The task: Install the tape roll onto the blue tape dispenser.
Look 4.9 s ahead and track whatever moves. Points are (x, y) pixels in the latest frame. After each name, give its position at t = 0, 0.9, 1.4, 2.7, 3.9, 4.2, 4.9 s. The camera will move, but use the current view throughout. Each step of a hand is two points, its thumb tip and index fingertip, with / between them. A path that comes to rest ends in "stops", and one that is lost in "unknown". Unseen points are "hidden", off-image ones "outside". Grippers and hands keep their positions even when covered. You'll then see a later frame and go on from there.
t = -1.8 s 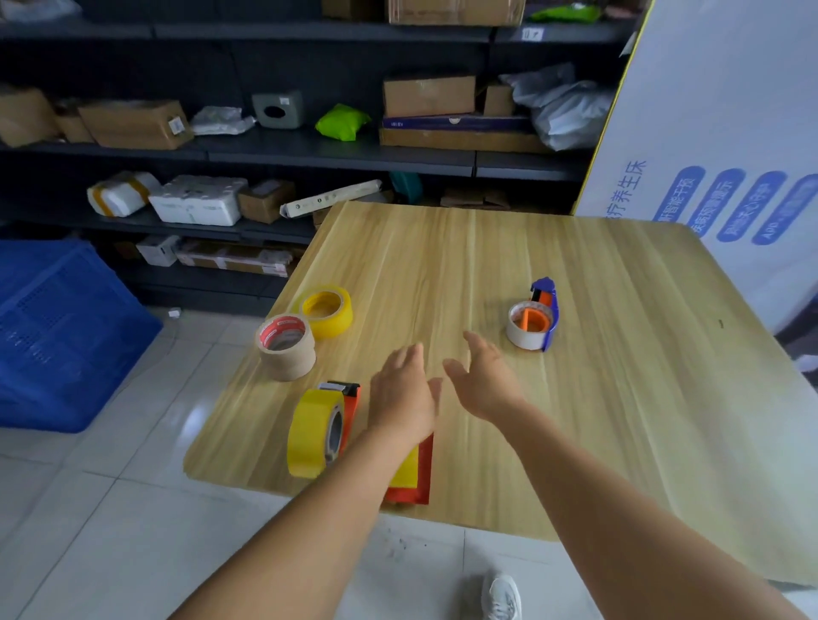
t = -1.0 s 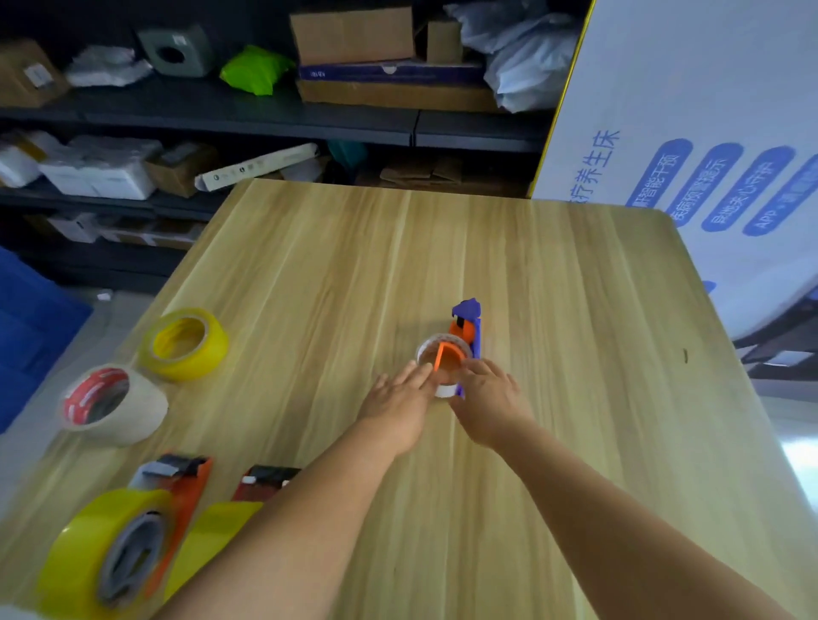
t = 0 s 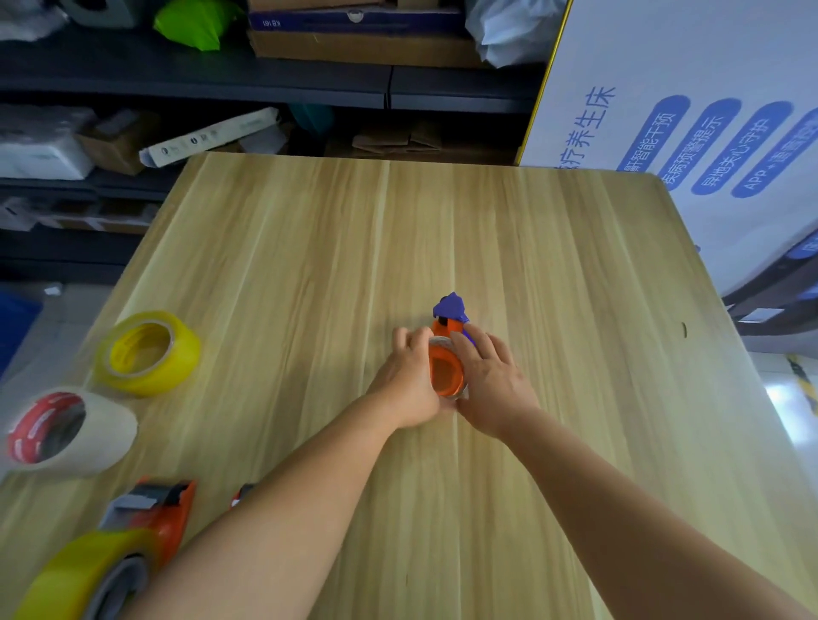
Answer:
white empty tape core: (444, 369) (237, 394) (203, 402) stops
yellowish clear tape roll: (147, 353) (147, 353) (147, 353) (326, 290) (395, 307) (400, 305) (406, 300)
left hand: (467, 402)/(437, 338) (248, 418)/(214, 351) (206, 363)/(172, 337) (294, 301)/(263, 254) (364, 294)/(352, 253) (371, 296)/(368, 266) (367, 272)/(367, 264)
right hand: (453, 395)/(447, 329) (269, 409)/(245, 369) (239, 371)/(232, 340) (351, 292)/(359, 254) (420, 340)/(418, 288) (421, 344)/(423, 292) (437, 343)/(439, 289)

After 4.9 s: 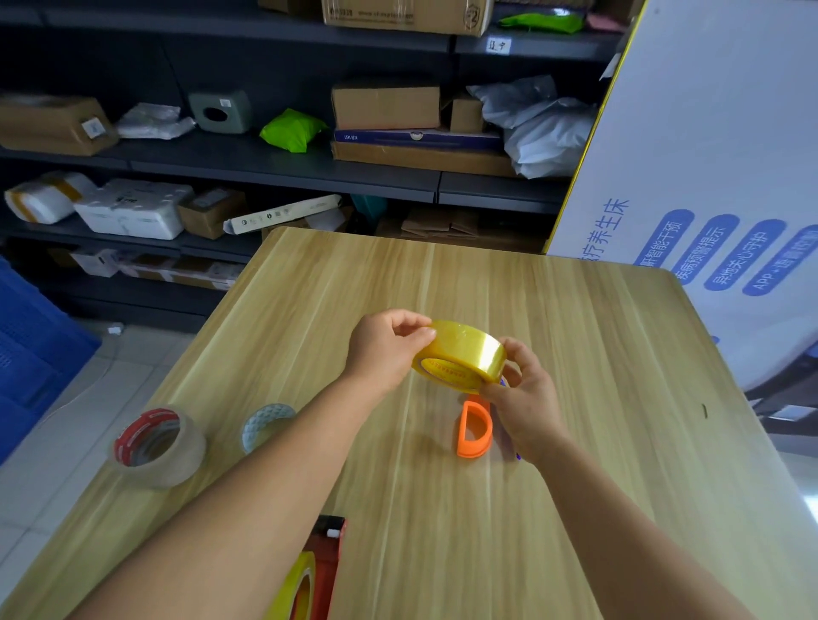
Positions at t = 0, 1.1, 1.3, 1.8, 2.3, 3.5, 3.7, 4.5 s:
blue and orange tape dispenser: (478, 419) (478, 419) (478, 419) (478, 419) (478, 419) (475, 411) (473, 415) (488, 403)
yellowish clear tape roll: (458, 355) (474, 418) (481, 423) (480, 417) (472, 427) (469, 437) (462, 440) (474, 430)
left hand: (430, 330)/(430, 324) (454, 344)/(435, 327) (433, 368)/(431, 368) (460, 383)/(434, 386) (456, 406)/(431, 391) (464, 420)/(443, 398) (447, 431)/(424, 411) (411, 446)/(434, 416)
right hand: (481, 393)/(487, 347) (485, 407)/(494, 372) (493, 405)/(495, 386) (496, 383)/(493, 371) (490, 390)/(486, 378) (462, 469)/(481, 394) (459, 481)/(483, 395) (472, 457)/(478, 410)

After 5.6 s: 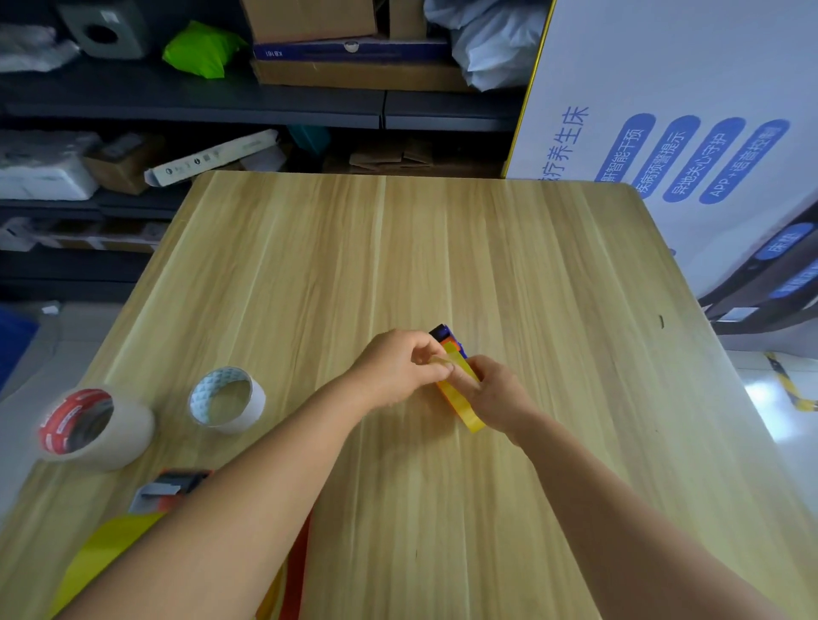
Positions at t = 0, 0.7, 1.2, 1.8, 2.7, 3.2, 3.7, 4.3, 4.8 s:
blue and orange tape dispenser: (450, 348) (429, 379) (425, 383) (417, 382) (423, 378) (415, 380) (408, 394) (413, 376) (412, 342)
yellowish clear tape roll: (459, 389) (460, 386) (463, 398) (457, 398) (460, 395) (451, 399) (445, 409) (443, 401) (438, 366)
left hand: (451, 371)/(447, 363) (401, 319)/(401, 315) (392, 322)/(392, 324) (379, 305)/(380, 314) (376, 299)/(376, 312) (360, 320)/(365, 324) (362, 315)/(370, 313) (371, 298)/(377, 304) (382, 222)/(386, 239)
right hand: (441, 362)/(457, 380) (455, 379)/(444, 378) (424, 376)/(449, 378) (417, 375)/(436, 353) (424, 373)/(447, 353) (417, 372)/(429, 346) (411, 383)/(407, 357) (407, 399)/(433, 347) (406, 377)/(440, 330)

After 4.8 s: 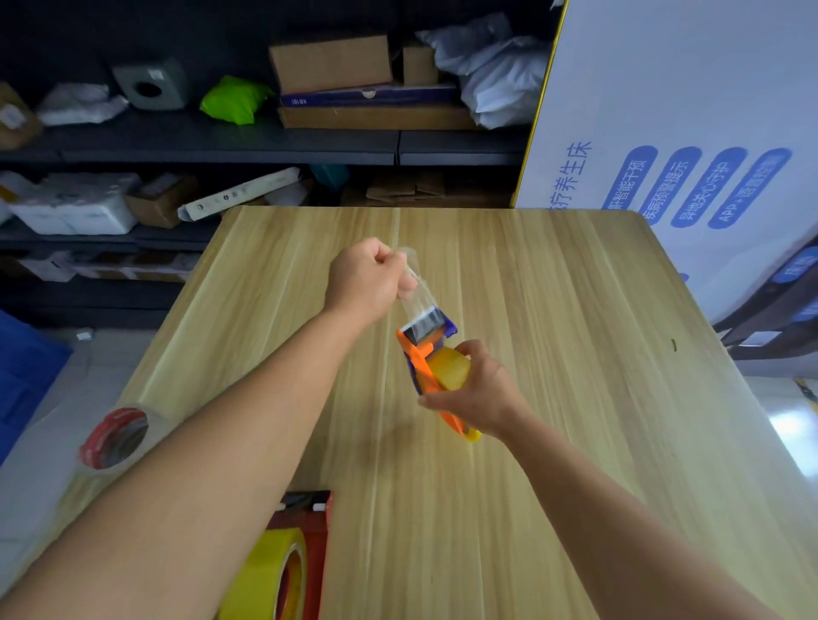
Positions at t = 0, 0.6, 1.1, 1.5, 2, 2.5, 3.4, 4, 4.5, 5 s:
blue and orange tape dispenser: (426, 364) (445, 304) (447, 295) (445, 307) (450, 317) (450, 316) (444, 348) (461, 323) (459, 316) (439, 364)
yellowish clear tape roll: (451, 387) (470, 317) (468, 315) (468, 328) (471, 340) (466, 350) (474, 368) (479, 351) (469, 348) (460, 395)
left hand: (398, 254)/(401, 269) (440, 189)/(449, 205) (433, 132)/(441, 151) (426, 98)/(438, 115) (347, 186)/(354, 184) (377, 266)/(397, 269) (405, 148)/(415, 180) (342, 174)/(357, 188) (377, 303)/(377, 289) (385, 381)/(399, 363)
right hand: (421, 398)/(453, 353) (451, 328)/(482, 303) (453, 328)/(474, 309) (446, 334)/(474, 320) (462, 353)/(474, 329) (443, 351)/(466, 327) (451, 369)/(468, 337) (469, 356)/(482, 329) (462, 348)/(478, 316) (445, 391)/(462, 356)

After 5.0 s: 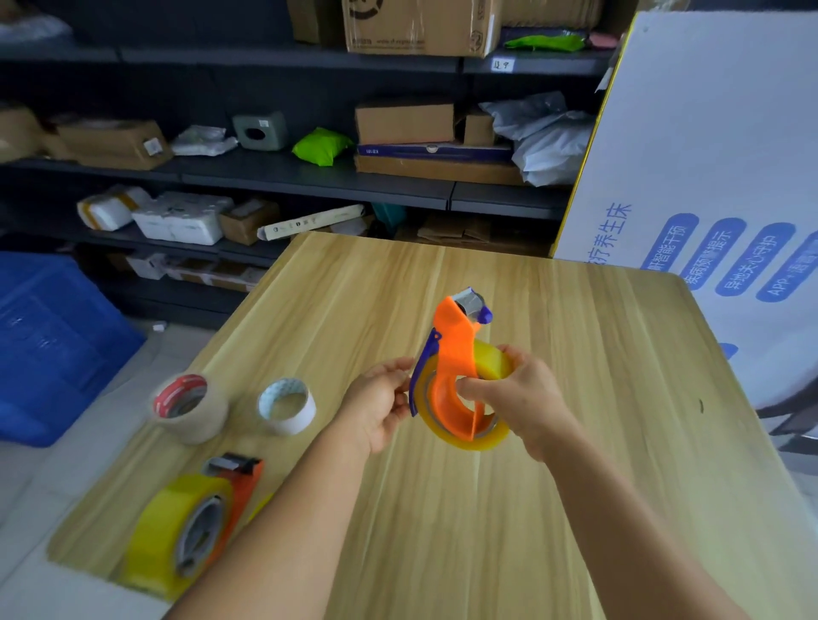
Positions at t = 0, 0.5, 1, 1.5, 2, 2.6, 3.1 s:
blue and orange tape dispenser: (451, 364) (407, 488) (398, 603) outside (364, 577) (370, 557) (375, 554)
yellowish clear tape roll: (465, 394) (418, 544) outside outside (380, 603) (382, 581) (384, 575)
left hand: (405, 379)/(419, 365) (373, 516)/(382, 537) outside outside (358, 616)/(370, 605) (357, 590)/(358, 606) (361, 579)/(363, 596)
right hand: (452, 387)/(472, 362) (399, 518)/(431, 500) outside/(435, 605) outside/(390, 588) (374, 570)/(376, 563) (382, 547)/(379, 544) (382, 536)/(384, 533)

